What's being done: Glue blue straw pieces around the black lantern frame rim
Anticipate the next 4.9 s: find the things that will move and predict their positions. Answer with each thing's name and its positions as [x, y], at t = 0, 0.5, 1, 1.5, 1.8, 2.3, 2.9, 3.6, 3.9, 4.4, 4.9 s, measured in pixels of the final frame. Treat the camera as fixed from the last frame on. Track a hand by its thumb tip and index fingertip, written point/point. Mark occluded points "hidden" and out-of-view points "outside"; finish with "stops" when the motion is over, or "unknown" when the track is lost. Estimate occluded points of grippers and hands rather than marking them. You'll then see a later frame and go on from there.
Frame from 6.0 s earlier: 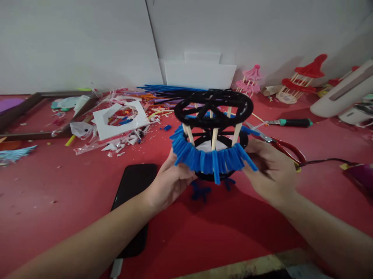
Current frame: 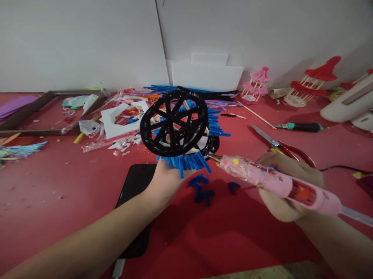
black lantern frame with blue fringe: [181, 132] [180, 132] [173, 125] [181, 126] [182, 126] [187, 125] [190, 127] [208, 137] stops
pink hot glue gun: hidden hidden [258, 134] [241, 144] [244, 146] stops
short blue straw piece: hidden hidden hidden hidden hidden hidden [219, 176] [235, 159] stops
left hand: [207, 165]/[192, 160] [207, 167]/[195, 162] [199, 150]/[188, 140] [201, 151]/[186, 147] [204, 154]/[187, 148] [207, 157]/[192, 148] [210, 159]/[194, 150] [215, 174]/[199, 165] [216, 174]/[202, 166] [213, 174]/[201, 165] [220, 172]/[199, 161]

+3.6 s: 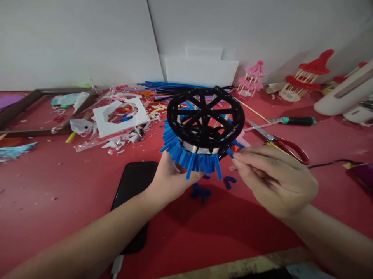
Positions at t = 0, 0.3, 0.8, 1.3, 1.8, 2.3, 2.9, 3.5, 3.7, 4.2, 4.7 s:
black lantern frame with blue fringe: [203, 132] [205, 133] [206, 133] [204, 131] [178, 124] [198, 131] [202, 134] [206, 136] [206, 136] [209, 137] [210, 137]
short blue straw piece: [230, 153] [229, 153] [228, 154] [228, 154] [209, 134] [226, 151] [231, 156] [233, 160] stops
short blue straw piece: [206, 177] [206, 177] [206, 177] [206, 177] [204, 177] [238, 142] [236, 144] [237, 147] [237, 147] [239, 151] [240, 150]
left hand: [211, 169]/[194, 160] [211, 169]/[197, 161] [208, 168]/[196, 160] [215, 167]/[194, 157] [204, 152]/[194, 148] [211, 165]/[199, 161] [215, 173]/[198, 163] [216, 179]/[200, 153] [214, 180]/[198, 151] [219, 183]/[198, 157] [216, 182]/[198, 155]
right hand: [239, 162]/[233, 161] [238, 161]/[233, 161] [239, 160]/[232, 162] [236, 160]/[234, 162] [210, 174]/[207, 178] [245, 146]/[242, 148] [242, 153]/[241, 149] [245, 152]/[245, 156] [243, 153]/[245, 156] [244, 158]/[249, 164] [243, 159]/[243, 164]

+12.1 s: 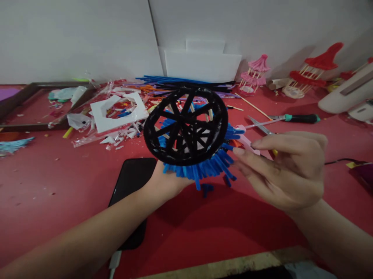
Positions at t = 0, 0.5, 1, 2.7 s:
right hand: [236, 154]/[235, 155] [232, 162]/[237, 168] [234, 160]/[236, 171] [246, 159]/[241, 156]

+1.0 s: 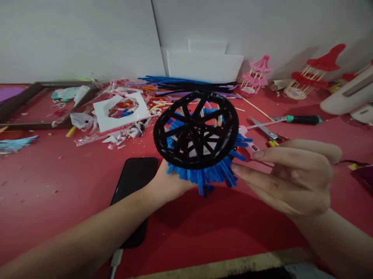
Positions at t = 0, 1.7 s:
right hand: [236, 160]/[238, 172] [248, 159]/[243, 157]

